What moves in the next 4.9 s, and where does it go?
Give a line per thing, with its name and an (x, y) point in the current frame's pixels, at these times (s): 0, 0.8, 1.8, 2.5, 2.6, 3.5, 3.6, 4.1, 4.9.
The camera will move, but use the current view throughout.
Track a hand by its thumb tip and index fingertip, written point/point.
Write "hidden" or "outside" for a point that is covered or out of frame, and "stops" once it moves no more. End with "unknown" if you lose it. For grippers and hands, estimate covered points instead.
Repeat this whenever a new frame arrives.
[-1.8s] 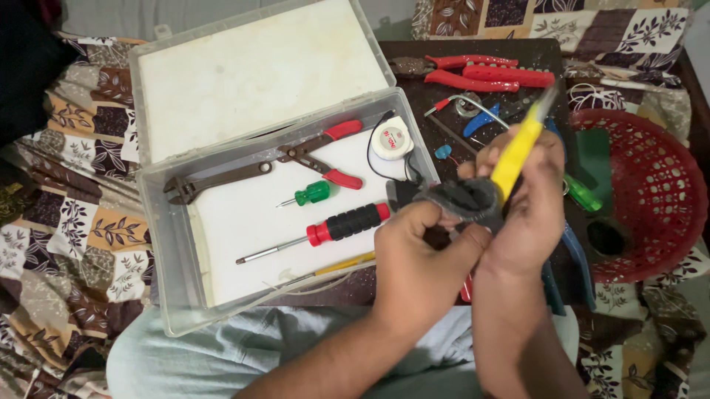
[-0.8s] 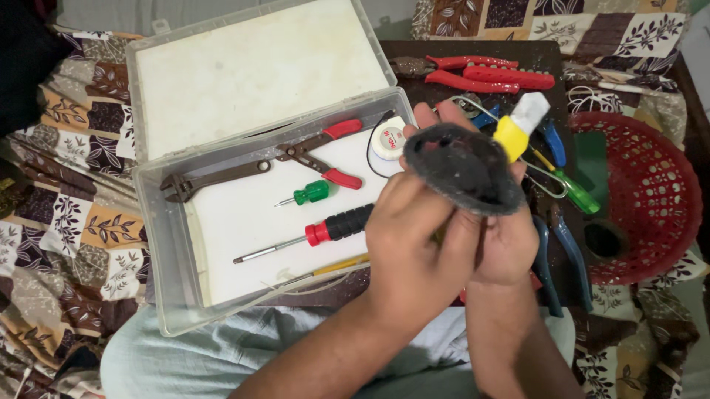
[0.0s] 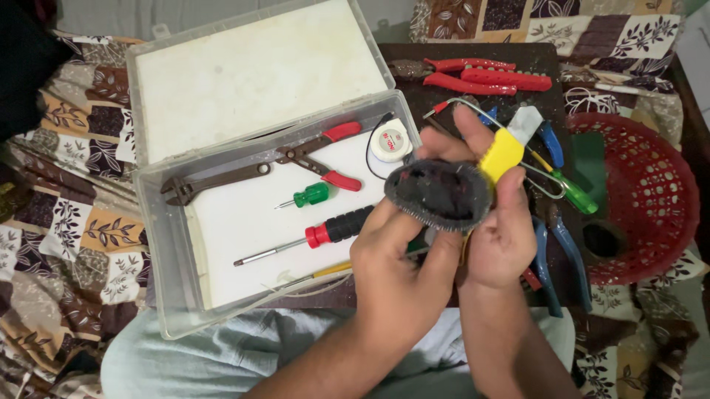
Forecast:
yellow utility knife: (498, 162) (471, 165) (464, 166) (476, 176) (471, 176) (463, 182) (464, 186) (471, 174) (482, 174)
dark gray cloth: (439, 195) (441, 200) (412, 167) (417, 200) (412, 197) (407, 192) (406, 189) (413, 193) (415, 193)
left hand: (455, 220)/(453, 192) (447, 230)/(440, 207) (424, 198)/(412, 197) (429, 229)/(413, 213) (425, 224)/(400, 216) (422, 208)/(415, 211) (416, 202)/(411, 206) (430, 214)/(416, 205) (436, 220)/(414, 208)
right hand: (526, 171)/(466, 120) (496, 166)/(444, 137) (492, 159)/(454, 137) (504, 167)/(470, 148) (500, 171)/(468, 152) (497, 173)/(461, 165) (499, 172)/(464, 164) (508, 159)/(477, 141) (519, 158)/(489, 143)

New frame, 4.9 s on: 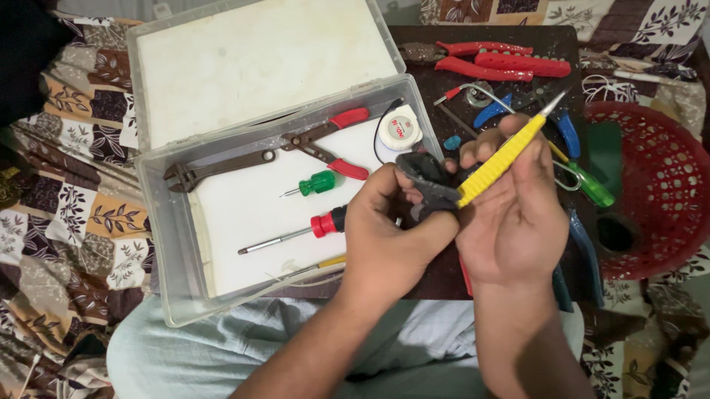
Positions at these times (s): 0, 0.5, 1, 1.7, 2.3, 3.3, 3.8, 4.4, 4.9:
yellow utility knife: (498, 164) (488, 170) (486, 170) (490, 167) (485, 168) (479, 163) (476, 167) (470, 167) (464, 169)
dark gray cloth: (427, 184) (416, 179) (417, 181) (419, 183) (418, 183) (427, 172) (425, 171) (420, 171) (414, 166)
left hand: (448, 212)/(426, 200) (431, 199)/(420, 196) (435, 204)/(422, 195) (437, 210)/(425, 194) (435, 210)/(429, 190) (442, 204)/(425, 190) (443, 204)/(426, 192) (438, 199)/(419, 188) (430, 195)/(413, 187)
right hand: (540, 147)/(507, 131) (533, 155)/(497, 142) (531, 160)/(491, 145) (535, 147)/(501, 132) (530, 148)/(492, 136) (514, 156)/(478, 143) (511, 158)/(480, 142) (501, 158)/(474, 141) (493, 162)/(467, 142)

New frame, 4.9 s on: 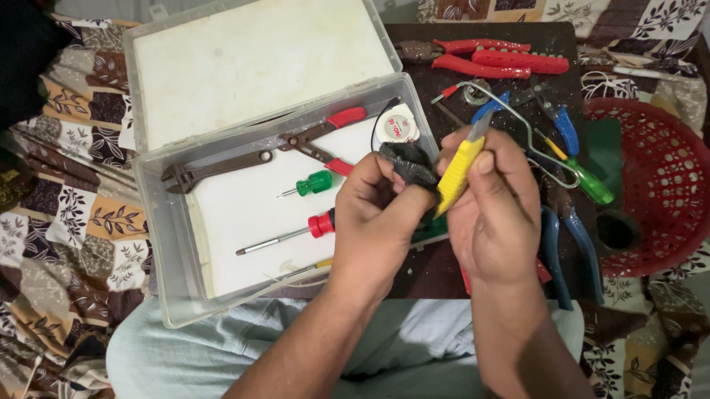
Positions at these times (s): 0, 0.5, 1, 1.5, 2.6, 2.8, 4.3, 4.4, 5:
left hand: (426, 195)/(409, 187) (426, 191)/(410, 186) (432, 198)/(409, 194) (434, 193)/(408, 192) (428, 188)/(404, 191) (432, 191)/(407, 192) (438, 203)/(429, 180) (435, 200)/(429, 178) (432, 200)/(432, 174)
right hand: (488, 161)/(463, 141) (476, 164)/(455, 146) (474, 167)/(455, 152) (476, 165)/(456, 146) (475, 166)/(453, 146) (468, 167)/(447, 152) (475, 160)/(456, 138) (468, 164)/(453, 142) (475, 177)/(449, 176)

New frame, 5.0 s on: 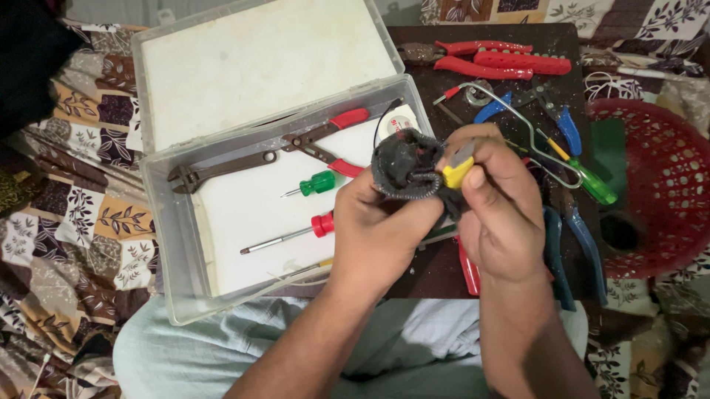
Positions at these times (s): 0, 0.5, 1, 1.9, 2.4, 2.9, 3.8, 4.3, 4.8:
yellow utility knife: (457, 173) (463, 169) (460, 175) (463, 169) (454, 178) (448, 177) (445, 173) (452, 170) (486, 181)
dark gray cloth: (410, 167) (415, 173) (410, 163) (417, 167) (408, 164) (404, 164) (399, 164) (404, 166) (386, 197)
left hand: (434, 199)/(434, 173) (443, 201)/(440, 169) (428, 186)/(434, 174) (439, 192)/(437, 182) (424, 183)/(434, 175) (422, 185)/(426, 185) (421, 185)/(419, 179) (434, 185)/(418, 190) (368, 214)/(383, 206)
right hand: (477, 175)/(451, 175) (491, 166)/(455, 162) (486, 170)/(458, 166) (488, 169)/(456, 164) (475, 179)/(451, 171) (467, 181)/(447, 176) (459, 183)/(442, 165) (471, 177)/(446, 159) (510, 166)/(474, 146)

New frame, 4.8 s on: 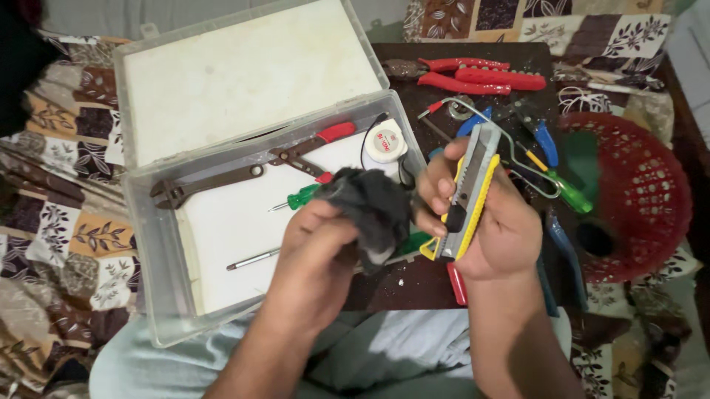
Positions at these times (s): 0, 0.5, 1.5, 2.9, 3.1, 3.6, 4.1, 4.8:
yellow utility knife: (468, 193) (461, 191) (421, 201) (434, 205) (440, 207) (456, 198) (440, 201) (432, 206)
dark gray cloth: (372, 209) (351, 212) (349, 218) (364, 230) (361, 229) (373, 233) stops
left hand: (355, 227)/(369, 219) (323, 223)/(338, 210) (336, 235)/(349, 213) (381, 256)/(374, 231) (378, 251)/(372, 231) (390, 265)/(383, 237) (383, 256)/(380, 235) (370, 243)/(369, 249)
right hand: (490, 178)/(455, 159) (482, 161)/(454, 148) (452, 190)/(411, 179) (454, 201)/(454, 195) (464, 209)/(461, 195) (491, 183)/(478, 184) (474, 171)/(467, 160) (443, 173)/(457, 177)

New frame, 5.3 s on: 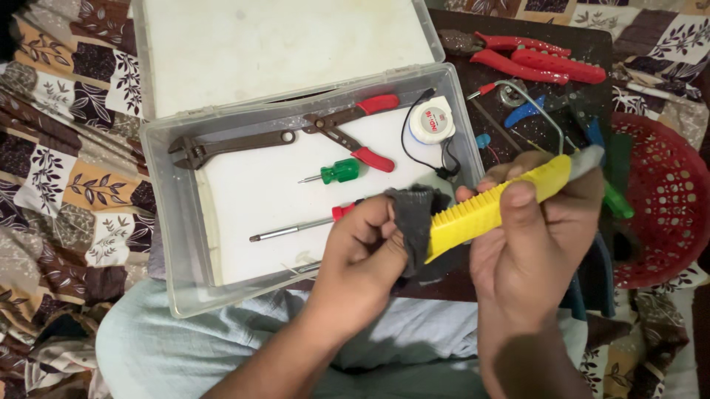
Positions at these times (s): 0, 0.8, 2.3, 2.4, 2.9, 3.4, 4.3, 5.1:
yellow utility knife: (499, 207) (500, 197) (494, 196) (497, 192) (487, 210) (506, 193) (450, 200) (427, 205)
dark gray cloth: (414, 225) (436, 246) (415, 240) (407, 233) (379, 197) (392, 211) (397, 202) (390, 199)
left hand: (414, 229)/(419, 231) (447, 263)/(445, 228) (415, 234)/(412, 204) (410, 228)/(401, 198) (387, 219)/(360, 193) (385, 213)/(385, 213) (396, 222)/(395, 213) (401, 229)/(388, 203)
right hand: (521, 184)/(539, 177) (551, 165)/(523, 158) (539, 171)/(547, 154) (545, 176)/(554, 153) (462, 213)/(501, 194) (503, 196)/(518, 182) (468, 183)/(448, 163) (457, 206)/(422, 163)

